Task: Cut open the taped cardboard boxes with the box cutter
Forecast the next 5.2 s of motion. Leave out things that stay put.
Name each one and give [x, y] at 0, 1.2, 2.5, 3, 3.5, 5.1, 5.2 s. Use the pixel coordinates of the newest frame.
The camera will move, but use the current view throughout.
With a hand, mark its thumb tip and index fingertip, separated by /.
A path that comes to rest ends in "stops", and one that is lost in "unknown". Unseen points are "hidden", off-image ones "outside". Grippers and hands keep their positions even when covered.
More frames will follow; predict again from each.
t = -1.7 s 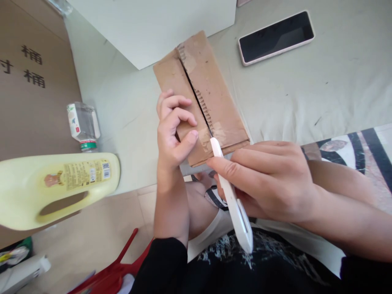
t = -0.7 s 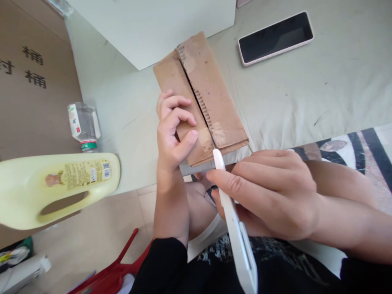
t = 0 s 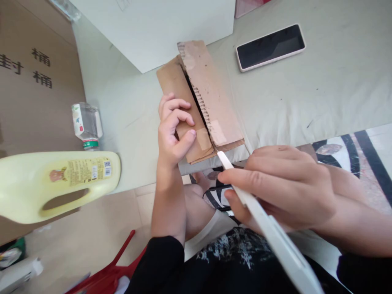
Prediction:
small brown cardboard box with tape patches: [201, 102] [188, 96] [197, 86] [201, 83] [206, 80] [200, 124] [197, 123]
white box cutter: [266, 225] [248, 116] hidden [265, 108] [279, 95] [282, 98] [268, 104]
left hand: [196, 135]/[191, 128] [133, 123]/[151, 111] [157, 125]/[172, 114] [166, 121]/[169, 116] [183, 138]/[175, 112] unknown
right hand: [227, 190]/[218, 182] [228, 119]/[236, 133] unknown

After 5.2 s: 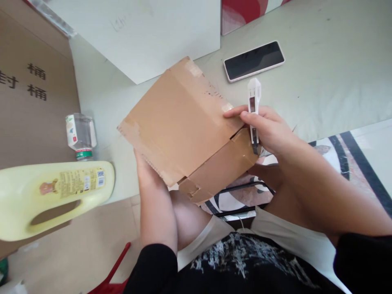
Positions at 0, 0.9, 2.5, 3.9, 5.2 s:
small brown cardboard box with tape patches: [190, 131] [206, 142] [198, 102] outside hidden
left hand: [143, 122]/[158, 123] [162, 126]/[175, 135] [139, 124]/[149, 117] [152, 123]/[154, 127] [165, 128]/[163, 140]
right hand: [236, 113]/[226, 119] [242, 105]/[236, 102] [229, 130]/[231, 129] [358, 22]/[354, 20] outside

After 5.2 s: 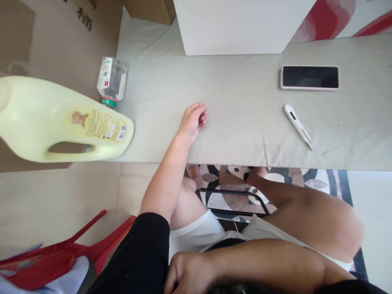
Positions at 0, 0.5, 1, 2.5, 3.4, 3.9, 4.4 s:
oblong brown cardboard box with torn seam: [150, 10] [150, 10] hidden [133, 30] [231, 121] [233, 124] [231, 128]
left hand: [207, 105]/[202, 115] [194, 102]/[189, 113] [151, 100]/[150, 110] [133, 94]/[135, 97] [136, 84]/[198, 83] [214, 72]/[214, 79] [215, 89]/[214, 85]

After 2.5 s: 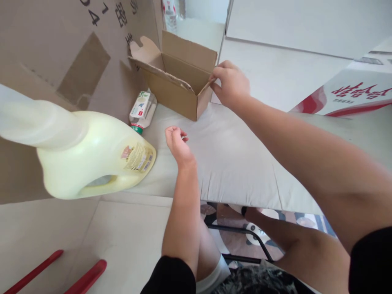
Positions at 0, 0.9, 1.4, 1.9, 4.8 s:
oblong brown cardboard box with torn seam: [175, 78] [252, 162] [252, 164] [250, 167] [266, 144]
left hand: [177, 130]/[177, 133] [217, 140]/[244, 136] [261, 133]/[252, 133] [258, 143]/[250, 137] unknown
right hand: [213, 88]/[208, 87] [316, 177]/[349, 154] [329, 190]/[315, 168] [312, 182]/[307, 176] [323, 185]/[309, 173]

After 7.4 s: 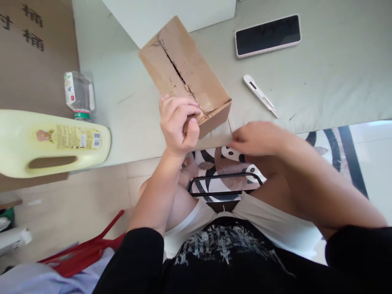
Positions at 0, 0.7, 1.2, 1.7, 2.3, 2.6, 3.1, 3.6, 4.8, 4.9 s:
white box cutter: [260, 96] [260, 96] [260, 96] [260, 96] [260, 96] [260, 96] [250, 79] [276, 72] [228, 119] [227, 119]
oblong brown cardboard box with torn seam: [185, 80] [188, 83] [195, 81] [193, 83] [179, 64] [169, 55] [162, 56] [171, 55] [171, 60] [172, 61]
left hand: [195, 121]/[197, 118] [195, 119]/[198, 116] [193, 118]/[196, 113] [194, 116]/[199, 114] [190, 102]/[197, 105] [185, 101]/[193, 101] [181, 110]/[190, 105] [193, 109]/[195, 99] [198, 116]/[198, 107] [199, 115]/[198, 107]
right hand: [223, 145]/[232, 149] [216, 278]/[216, 263] outside outside [251, 58]/[242, 76] [254, 95]/[260, 80] [247, 92]/[249, 86] [259, 65]/[268, 72] [211, 112]/[205, 108] [211, 112]/[204, 110]

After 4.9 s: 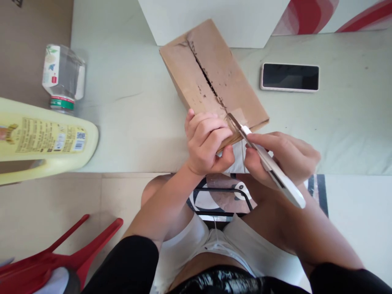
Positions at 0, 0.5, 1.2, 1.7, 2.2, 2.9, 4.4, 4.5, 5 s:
white box cutter: [271, 166] [268, 161] [279, 168] [287, 172] [286, 174] [293, 176] [302, 161] [304, 165] [305, 171]
oblong brown cardboard box with torn seam: [213, 82] [212, 84] [216, 82] [221, 82] [222, 83] stops
left hand: [229, 146]/[227, 135] [229, 146]/[232, 138] [235, 154]/[231, 140] [233, 155]/[237, 143] [233, 157]/[233, 142] [232, 155]/[230, 141] [231, 152]/[229, 145] [232, 154]/[232, 147] [232, 156]/[228, 144]
right hand: [248, 150]/[238, 143] [244, 146]/[234, 139] [257, 151]/[252, 147] [262, 156]/[258, 154] [265, 158]/[260, 156] [272, 161]/[267, 157] [281, 153]/[269, 151] [282, 155]/[268, 154] [282, 157]/[275, 157]

